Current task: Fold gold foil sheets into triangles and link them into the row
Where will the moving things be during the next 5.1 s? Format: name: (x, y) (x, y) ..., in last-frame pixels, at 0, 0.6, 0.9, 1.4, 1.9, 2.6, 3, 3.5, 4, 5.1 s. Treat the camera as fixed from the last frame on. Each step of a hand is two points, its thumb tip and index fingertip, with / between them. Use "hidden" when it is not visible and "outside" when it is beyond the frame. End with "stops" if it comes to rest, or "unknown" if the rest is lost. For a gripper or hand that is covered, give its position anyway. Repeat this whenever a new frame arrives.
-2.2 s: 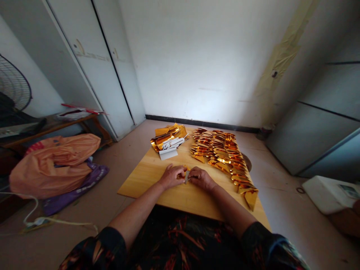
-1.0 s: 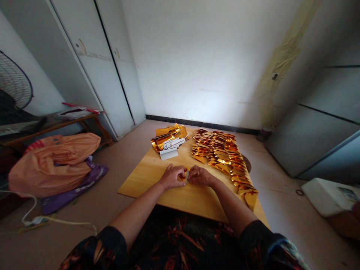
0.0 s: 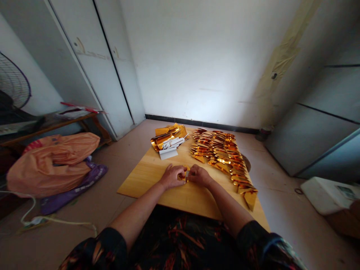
gold foil sheet: (187, 175) (186, 175) (187, 173) (187, 174) (187, 174) (190, 174) (189, 174) (190, 174) (190, 172) (192, 171)
right hand: (189, 177)/(190, 178) (188, 177)/(189, 177) (189, 177)/(189, 177) (190, 177)/(190, 174) (193, 176)/(191, 173) (194, 182)/(190, 179) (191, 180)/(191, 182) (193, 179)/(193, 182) (193, 178)/(192, 180) (197, 174)/(198, 176)

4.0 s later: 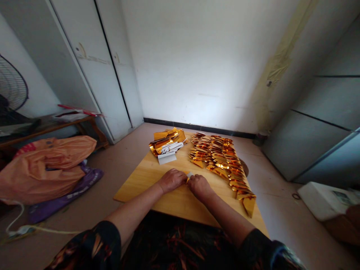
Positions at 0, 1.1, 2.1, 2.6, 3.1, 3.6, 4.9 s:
right hand: (191, 184)/(190, 186) (195, 179)/(196, 181) (193, 178)/(194, 180) (198, 174)/(195, 174) (198, 172)/(197, 174) (195, 172)/(196, 172) (195, 173)/(193, 176)

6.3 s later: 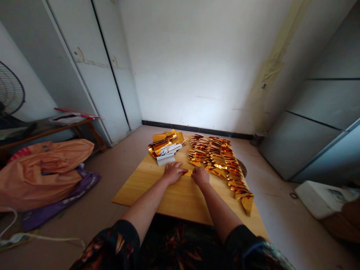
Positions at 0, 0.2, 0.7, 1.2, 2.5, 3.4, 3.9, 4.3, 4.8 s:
gold foil sheet: (188, 173) (189, 173) (190, 173) (184, 173) (196, 183) (198, 180) stops
left hand: (183, 172)/(187, 171) (183, 172)/(187, 171) (181, 172)/(187, 171) (181, 172)/(186, 171) (192, 181)/(193, 184) (193, 183)/(195, 185) (192, 184)/(195, 185) (193, 184)/(196, 183) (189, 186)/(195, 186)
right hand: (194, 175)/(193, 173) (196, 174)/(193, 174) (200, 176)/(195, 176) (186, 178)/(184, 175) (197, 189)/(198, 192) (197, 188)/(197, 188) stops

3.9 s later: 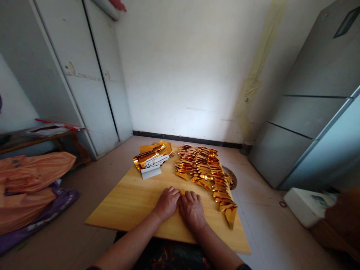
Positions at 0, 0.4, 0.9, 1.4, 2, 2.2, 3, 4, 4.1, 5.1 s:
left hand: (178, 197)/(181, 198) (178, 198)/(182, 196) (174, 200)/(180, 199) (174, 201)/(181, 199) (174, 201)/(180, 199) (174, 202)/(181, 196) (174, 202)/(181, 197) (173, 201)/(181, 191) (172, 202)/(181, 192) (173, 200)/(178, 199)

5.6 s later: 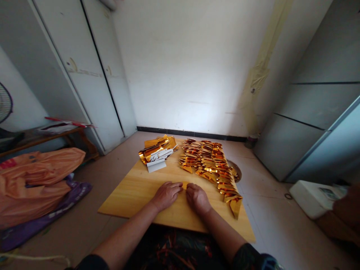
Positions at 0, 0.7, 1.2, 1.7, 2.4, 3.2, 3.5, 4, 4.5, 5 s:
gold foil sheet: (184, 185) (184, 186) (186, 186) (181, 185) (177, 185) (177, 186) (178, 186) (179, 186) (182, 185) (184, 185)
left hand: (177, 192)/(183, 190) (174, 194)/(182, 190) (174, 194)/(183, 190) (173, 194)/(182, 190) (173, 192)/(178, 188) (173, 191)/(178, 188) (173, 191)/(178, 188) (174, 190)/(176, 190) (176, 189)/(176, 189) (178, 182)/(180, 182)
right hand: (188, 191)/(186, 195) (190, 193)/(187, 197) (195, 193)/(192, 196) (184, 183)/(181, 184) (178, 184)/(181, 182) (182, 186)/(182, 182) (184, 183)/(182, 182) (185, 184)/(183, 182) (189, 188)/(189, 191) (189, 183)/(189, 189)

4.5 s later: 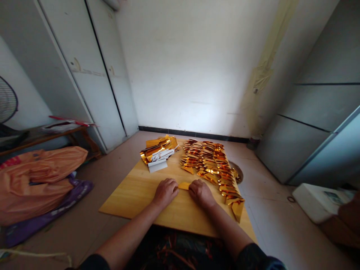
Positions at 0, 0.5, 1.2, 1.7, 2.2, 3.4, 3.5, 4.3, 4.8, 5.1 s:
gold foil sheet: (183, 186) (185, 185) (184, 182) (185, 185) (185, 184) (183, 181) (184, 181) (187, 181) (191, 177) (192, 178)
left hand: (177, 189)/(177, 189) (179, 183)/(181, 182) (184, 185)/(187, 179) (182, 187)/(188, 179) (180, 185)/(185, 177) (188, 186)/(182, 172) (187, 187)/(181, 172) (186, 186)/(186, 169) (189, 182)/(189, 174) (188, 181)/(188, 174)
right hand: (190, 189)/(190, 191) (190, 184)/(190, 190) (189, 183)/(187, 185) (191, 182)/(189, 188) (191, 186)/(189, 185) (192, 184)/(190, 187) (192, 184)/(191, 187) (191, 185)/(189, 185) stops

